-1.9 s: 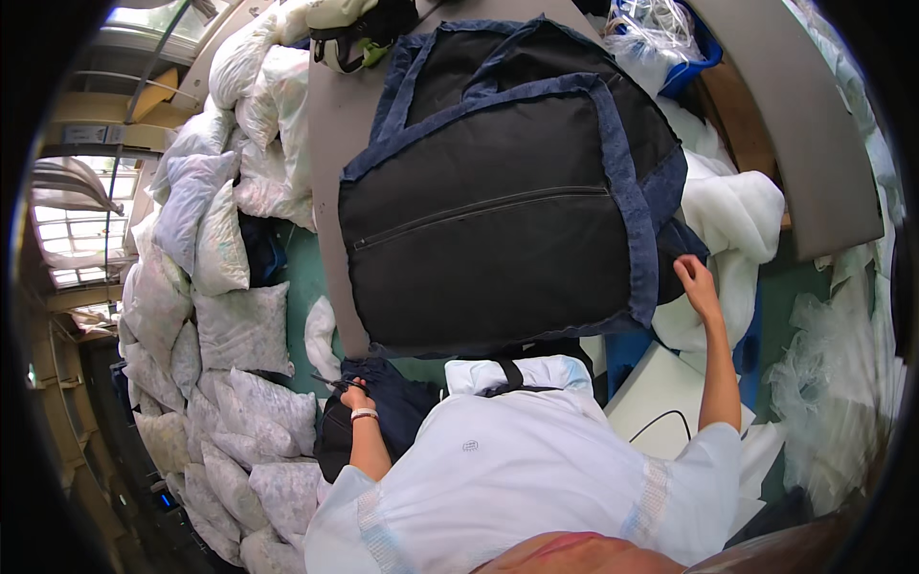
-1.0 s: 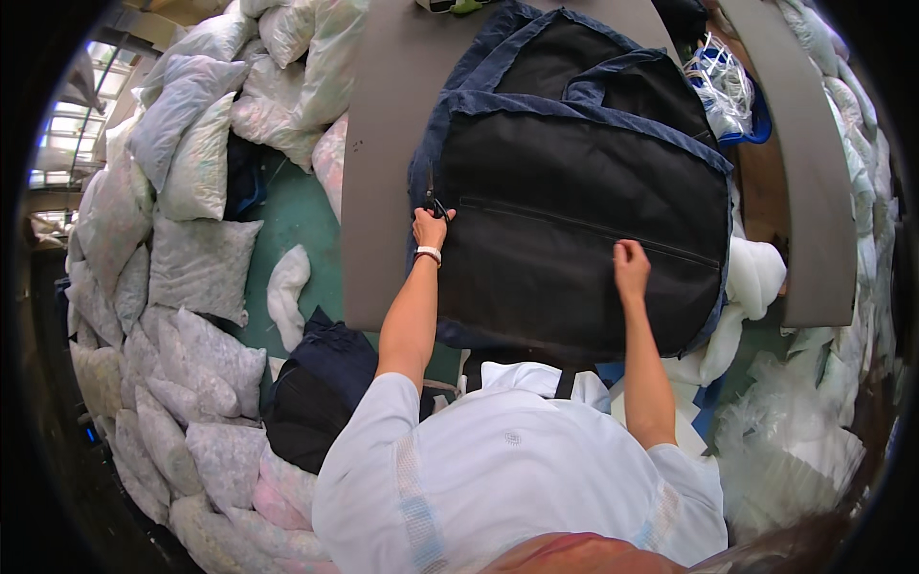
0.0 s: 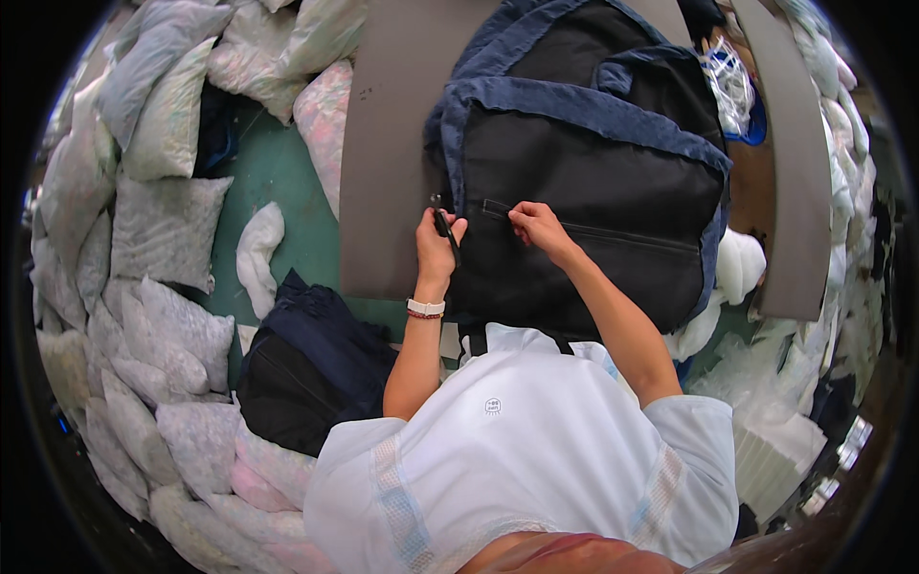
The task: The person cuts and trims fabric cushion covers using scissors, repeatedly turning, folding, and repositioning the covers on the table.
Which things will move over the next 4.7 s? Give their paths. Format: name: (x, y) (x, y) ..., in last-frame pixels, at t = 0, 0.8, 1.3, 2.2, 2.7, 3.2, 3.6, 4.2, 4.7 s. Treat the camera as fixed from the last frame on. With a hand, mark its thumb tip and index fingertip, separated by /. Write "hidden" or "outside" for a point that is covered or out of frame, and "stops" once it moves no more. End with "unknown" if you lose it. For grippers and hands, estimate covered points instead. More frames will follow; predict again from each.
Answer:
black scissors: (442, 224) (342, 242) (347, 231) (323, 264) (334, 265) (388, 287) (393, 273) (387, 280) (338, 247)
navy and black cushion cover: (582, 222) (570, 223) (567, 221) (534, 233) (551, 236) (534, 236) (513, 222) (505, 234) (522, 248)
left hand: (464, 217)/(450, 216) (365, 228)/(352, 233) (375, 226)/(362, 229) (367, 273)/(350, 270) (369, 261)/(354, 266) (416, 275)/(398, 276) (417, 266)/(400, 265) (416, 285)/(401, 277) (349, 260)/(352, 262)
right hand: (509, 209)/(510, 219) (670, 242)/(668, 248) (641, 227)/(643, 234) (616, 233)/(616, 234) (576, 255)/(580, 265) (547, 247)/(553, 253) (523, 235)/(529, 239) (437, 263)/(432, 271) (391, 254)/(388, 260)

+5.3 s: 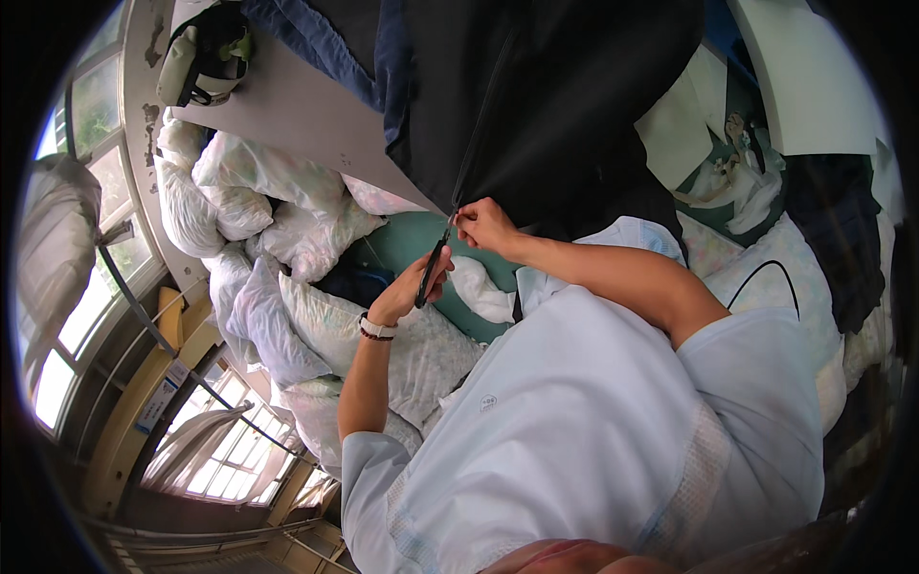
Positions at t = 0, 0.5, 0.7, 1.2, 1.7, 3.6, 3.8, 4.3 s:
black scissors: (437, 258) (421, 252) (425, 245) (425, 223) (458, 49) (260, 307) (398, 226) (513, 280)
navy and black cushion cover: (531, 100) (522, 105) (524, 100) (523, 103) (531, 82) outside outside (507, 15)
left hand: (446, 247)/(450, 273) (436, 242)/(443, 265) (437, 246)/(442, 255) (438, 225)/(444, 230) (465, 43)/(474, 65) (263, 241)/(237, 251) (407, 189)/(389, 182) (514, 241)/(511, 248)

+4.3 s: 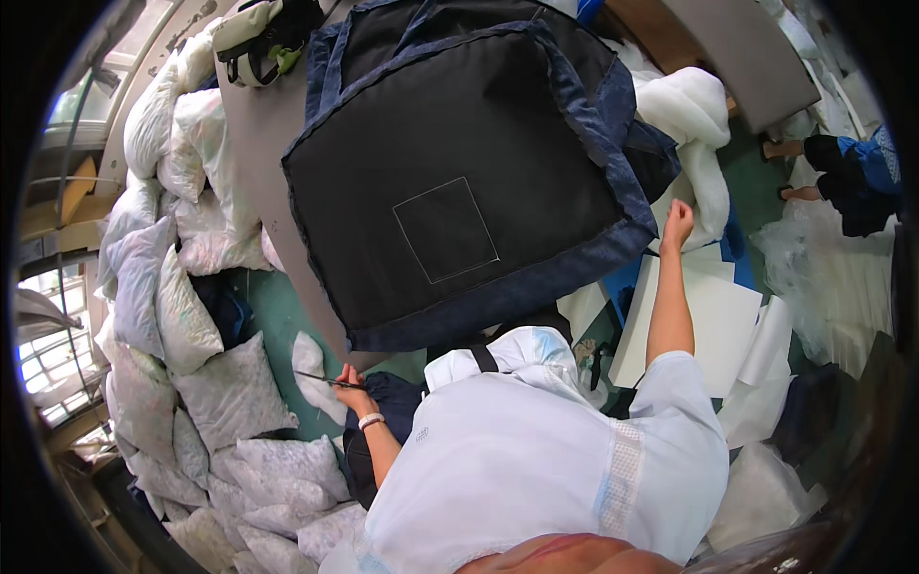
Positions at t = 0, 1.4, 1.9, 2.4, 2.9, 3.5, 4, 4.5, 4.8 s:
black scissors: (336, 382) (450, 157) (403, 347) (367, 316) (393, 284) (276, 318) (304, 200) (309, 427) (299, 386)
navy and black cushion cover: (459, 194) (458, 220) (446, 221) (463, 197) (479, 200) (450, 215) (466, 232) (475, 228) (480, 209)
left hand: (350, 356)/(347, 359) (474, 179)/(459, 178) (434, 327)/(417, 330) (382, 292)/(378, 303) (415, 289)/(405, 300) (307, 313)/(300, 317) (361, 218)/(338, 214) (326, 400)/(322, 404) (329, 358)/(316, 364)
right hand: (673, 181)/(673, 182) (517, 168)/(503, 149) (486, 95)/(477, 76) (407, 229)/(408, 224) (431, 352)/(420, 346) (402, 231)/(401, 234) (418, 273)/(421, 271) (500, 93)/(490, 94) (432, 147)/(420, 152)

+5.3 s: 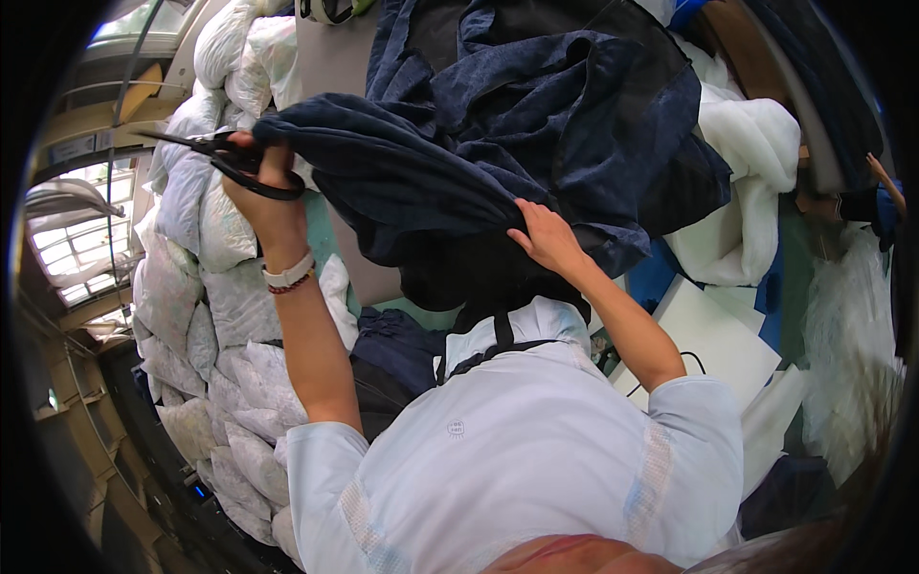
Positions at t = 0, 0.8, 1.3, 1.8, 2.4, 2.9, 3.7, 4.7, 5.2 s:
black scissors: (227, 151) (151, 276) (207, 258) (413, 162) (400, 130) (357, 112) (236, 437) outside (500, 507)
navy and black cushion cover: (495, 165) (392, 273) (337, 281) (492, 200) (525, 74) (534, 52) (386, 276) (314, 446) (401, 452)
left hand: (284, 128)/(259, 133) (179, 248)/(172, 243) (235, 248)/(229, 235) (439, 173)/(418, 170) (417, 146)/(414, 135) (388, 113)/(378, 122) (265, 410)/(252, 409) outside (489, 493)/(492, 488)
right hand: (517, 223)/(523, 197) (585, 243)/(601, 235) (876, 191)/(870, 175) (712, 170)/(714, 163) (454, 145)/(458, 134) (546, 158)/(544, 152) (577, 104)/(586, 85) (249, 406)/(247, 402) (453, 252)/(452, 235)

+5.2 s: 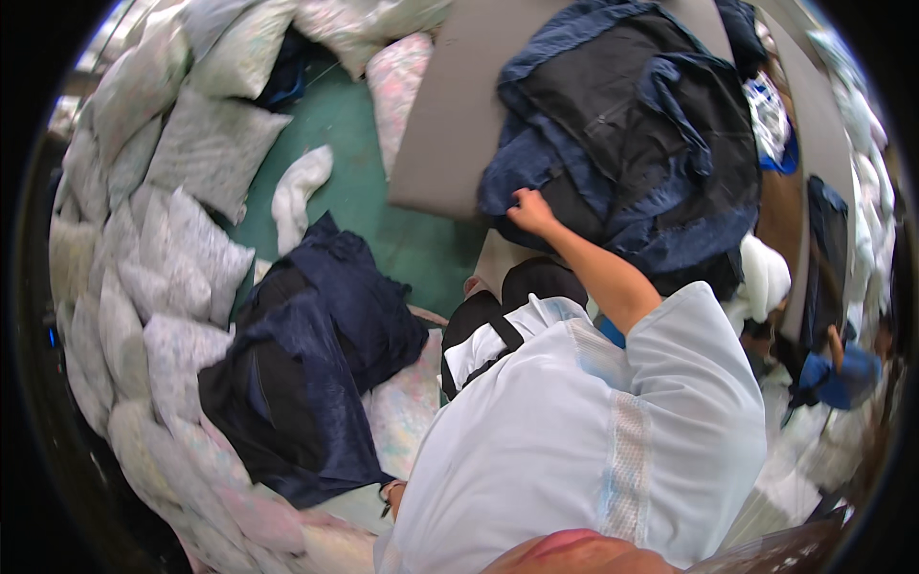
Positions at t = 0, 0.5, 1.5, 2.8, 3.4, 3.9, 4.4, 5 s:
black scissors: (388, 497) (426, 214) (538, 174) (475, 163) (445, 164) (408, 177) (394, 172) (407, 174)
navy and black cushion cover: (302, 395) (407, 221) stops
navy and black cushion cover: (682, 165) (680, 180) (665, 155) (610, 161) (604, 157) (623, 159) (627, 152) (604, 166)
left hand: (380, 478)/(384, 473) (445, 215)/(443, 216) (557, 182)/(547, 185) (497, 172)/(478, 173) (480, 171)/(460, 166) (432, 173)/(415, 172) (418, 173)/(401, 173) (436, 177)/(418, 179)
right hand: (511, 209)/(515, 194) (670, 175)/(699, 184) (608, 259)/(614, 249) (517, 170)/(520, 169) (675, 158)/(676, 165) (702, 162)/(701, 165) (690, 164)/(691, 168) (679, 172)/(679, 171)

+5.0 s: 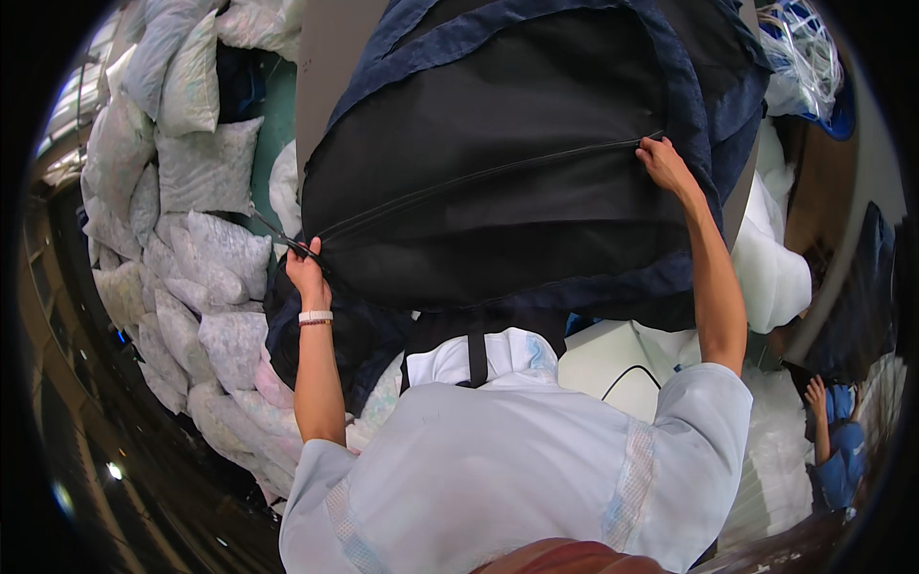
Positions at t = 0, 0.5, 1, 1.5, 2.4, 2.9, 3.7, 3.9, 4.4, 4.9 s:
black scissors: (292, 244) (315, 225) (338, 229) (332, 225) (320, 225) (309, 210) (315, 203) (310, 208) (416, 157) (404, 146)
navy and black cushion cover: (495, 172) (490, 170) (486, 184) (490, 172) (489, 195) (464, 197) (455, 199) (457, 198) (495, 186) (505, 169)
left hand: (317, 235)/(306, 238) (346, 221)/(334, 223) (348, 239)/(344, 233) (332, 243)/(327, 234) (317, 225)/(327, 239) (315, 199)/(306, 226) (315, 216)/(313, 219) (311, 219)/(313, 218) (413, 165)/(404, 173) (402, 153)/(397, 163)
right hand: (647, 142)/(651, 140) (476, 187)/(480, 187) (387, 216)/(396, 221) (404, 189)/(381, 194) (354, 195)/(347, 197) (352, 188)/(350, 189) (338, 195)/(335, 196) (337, 200)/(336, 202) (340, 195)/(342, 200) (336, 191)/(337, 200)

